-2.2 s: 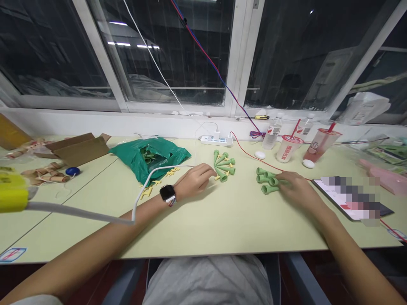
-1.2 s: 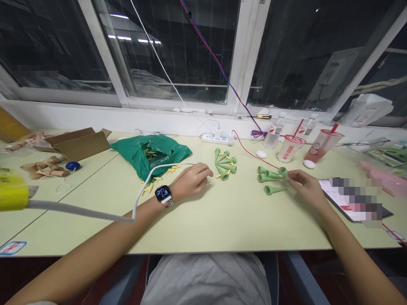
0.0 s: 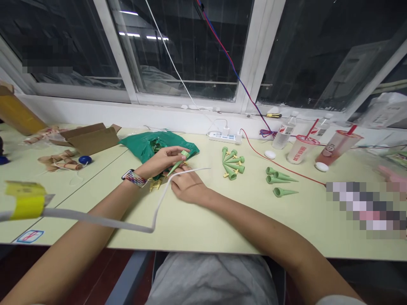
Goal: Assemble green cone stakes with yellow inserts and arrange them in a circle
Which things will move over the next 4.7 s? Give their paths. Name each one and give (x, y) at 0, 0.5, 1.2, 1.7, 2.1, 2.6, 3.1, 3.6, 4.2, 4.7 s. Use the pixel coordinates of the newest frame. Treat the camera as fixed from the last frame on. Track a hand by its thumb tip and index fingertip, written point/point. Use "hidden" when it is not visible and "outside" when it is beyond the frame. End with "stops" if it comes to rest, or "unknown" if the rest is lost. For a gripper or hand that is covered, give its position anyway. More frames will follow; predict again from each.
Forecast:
green cone stake: (178, 163) (183, 160) (206, 183) (210, 181) (208, 174) (213, 177) (215, 177) (197, 157) (187, 157) (188, 157)
yellow T-shaped insert: hidden (182, 193) (212, 177) (213, 173) (212, 169) (215, 170) (216, 171) (200, 151) (192, 151) (192, 152)
left hand: (188, 157)/(191, 152) (185, 158)/(190, 151) (205, 179)/(210, 170) (207, 180)/(207, 169) (206, 173)/(206, 164) (211, 177)/(209, 167) (212, 176)/(208, 167) (198, 155)/(197, 140) (187, 151)/(183, 131) (188, 154)/(185, 134)
right hand: (172, 184)/(167, 182) (187, 191)/(183, 195) (213, 179)/(212, 177) (212, 175)/(217, 170) (216, 169)/(215, 168) (218, 171)/(218, 171) (218, 172)/(217, 172) (211, 178)/(206, 171) (180, 177)/(180, 165) (184, 176)/(180, 175)

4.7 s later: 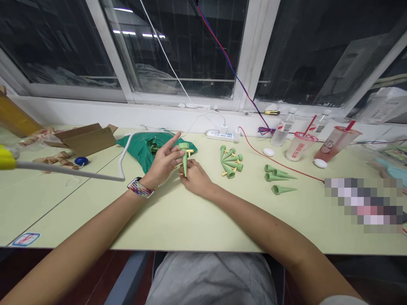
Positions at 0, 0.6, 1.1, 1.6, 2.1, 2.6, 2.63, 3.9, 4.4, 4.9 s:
green cone stake: (185, 157) (197, 170) (201, 176) (201, 180) (201, 179) (199, 178) (200, 178) (202, 178) (200, 178) (203, 180)
yellow T-shaped insert: (189, 152) (202, 166) (207, 172) (206, 175) (206, 174) (205, 174) (205, 174) (209, 178) (205, 176) (208, 172)
small yellow plug: hidden (215, 167) (211, 173) (210, 173) (210, 174) (209, 174) (209, 174) (212, 178) (208, 176) (209, 172)
left hand: (185, 153)/(182, 133) (200, 166)/(202, 157) (204, 172)/(207, 163) (208, 174)/(208, 168) (207, 174)/(209, 167) (207, 173)/(208, 166) (207, 173)/(208, 166) (210, 178)/(209, 169) stops
right hand: (182, 176)/(178, 175) (216, 169)/(215, 169) (212, 174)/(211, 174) (209, 175)/(210, 174) (212, 174)/(213, 172) (212, 173)/(212, 182) (212, 171)/(212, 184) (211, 170)/(213, 182) (209, 175)/(214, 183) (210, 177)/(210, 183)

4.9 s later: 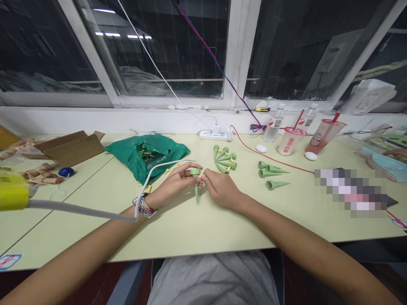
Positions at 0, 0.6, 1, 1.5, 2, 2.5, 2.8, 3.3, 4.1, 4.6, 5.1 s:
green cone stake: (196, 182) (198, 174) (198, 180) (198, 182) (195, 175) (199, 174) (200, 175) (202, 169) (201, 174) (202, 177) (199, 179)
left hand: (203, 178)/(204, 169) (205, 177)/(204, 168) (204, 176)/(202, 166) (203, 181)/(207, 175) (204, 180)/(203, 172) (203, 173)/(201, 175) (202, 173)/(203, 178) (201, 174)/(202, 171) (203, 173)/(204, 170) (203, 180)/(204, 169) (199, 180)/(201, 161)
right hand: (204, 178)/(205, 184) (205, 172)/(211, 182) (205, 175)/(207, 181) (204, 180)/(205, 180) (202, 173)/(207, 183) (207, 168)/(211, 178) (205, 173)/(210, 180) (203, 174)/(203, 168) (208, 177)/(203, 172) (209, 176)/(198, 168) (203, 186)/(195, 162)

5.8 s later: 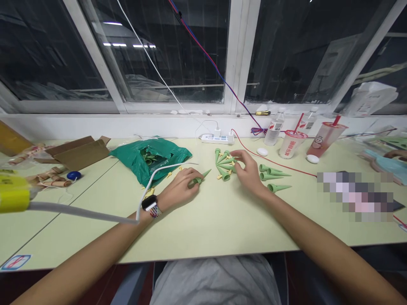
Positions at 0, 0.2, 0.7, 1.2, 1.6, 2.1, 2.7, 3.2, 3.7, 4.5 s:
green cone stake: (200, 178) (203, 176) (209, 173) stops
green cone stake: (277, 187) (277, 187) (277, 187) (277, 187) (277, 187) (268, 185) (187, 153) (172, 152) (173, 154) (190, 168)
left hand: (198, 184)/(205, 179) (202, 180)/(208, 174) (207, 178)/(211, 173) (207, 177)/(213, 170) (204, 177)/(209, 167) (206, 177)/(206, 148) (190, 154)/(191, 146) (178, 151)/(176, 141) (178, 152)/(178, 143) (195, 168)/(196, 156)
right hand: (237, 164)/(231, 155) (251, 164)/(245, 157) (255, 163)/(250, 159) (256, 162)/(251, 160) (269, 168)/(264, 168) (275, 187)/(269, 184) (188, 161)/(193, 160) (169, 190)/(162, 187) (168, 197)/(164, 201) (211, 176)/(206, 175)

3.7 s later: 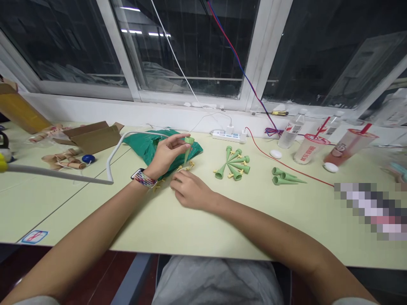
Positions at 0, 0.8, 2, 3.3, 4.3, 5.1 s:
green cone stake: (188, 147) (207, 163) (219, 172) (219, 171) (223, 173) (189, 148)
yellow T-shaped insert: hidden (218, 171) (219, 169) (217, 169) (218, 170) (193, 145)
left hand: (191, 145)/(190, 136) (207, 164)/(208, 151) (216, 172)/(216, 162) (214, 168)/(215, 158) (217, 170)/(217, 160) (189, 145)/(189, 130)
right hand: (176, 190)/(172, 192) (223, 174)/(218, 172) (222, 170)/(223, 168) (218, 171)/(219, 170) (219, 170)/(220, 170) (188, 177)/(184, 171)

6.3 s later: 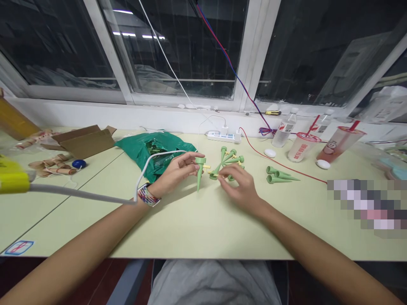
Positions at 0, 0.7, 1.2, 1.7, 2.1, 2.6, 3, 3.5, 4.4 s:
green cone stake: (200, 170) (204, 177) (207, 179) (206, 179) (206, 181) (206, 181) (208, 182) (203, 186) (202, 188)
yellow T-shaped insert: (206, 168) (211, 173) (213, 176) (211, 176) (212, 178) (211, 178) (213, 177) (209, 183) (210, 184)
left hand: (201, 167)/(205, 157) (205, 172)/(208, 163) (208, 174)/(211, 166) (206, 174)/(210, 165) (206, 174)/(210, 167) (207, 175)/(210, 167) (210, 178)/(213, 169) (213, 180)/(216, 175) (212, 178)/(217, 176)
right hand: (221, 180)/(217, 179) (220, 174)/(217, 175) (219, 176)/(217, 174) (217, 176)/(217, 179) (217, 176)/(219, 182) (216, 178)/(217, 183) (218, 174)/(219, 184) (215, 181)/(213, 185) (210, 188)/(213, 188)

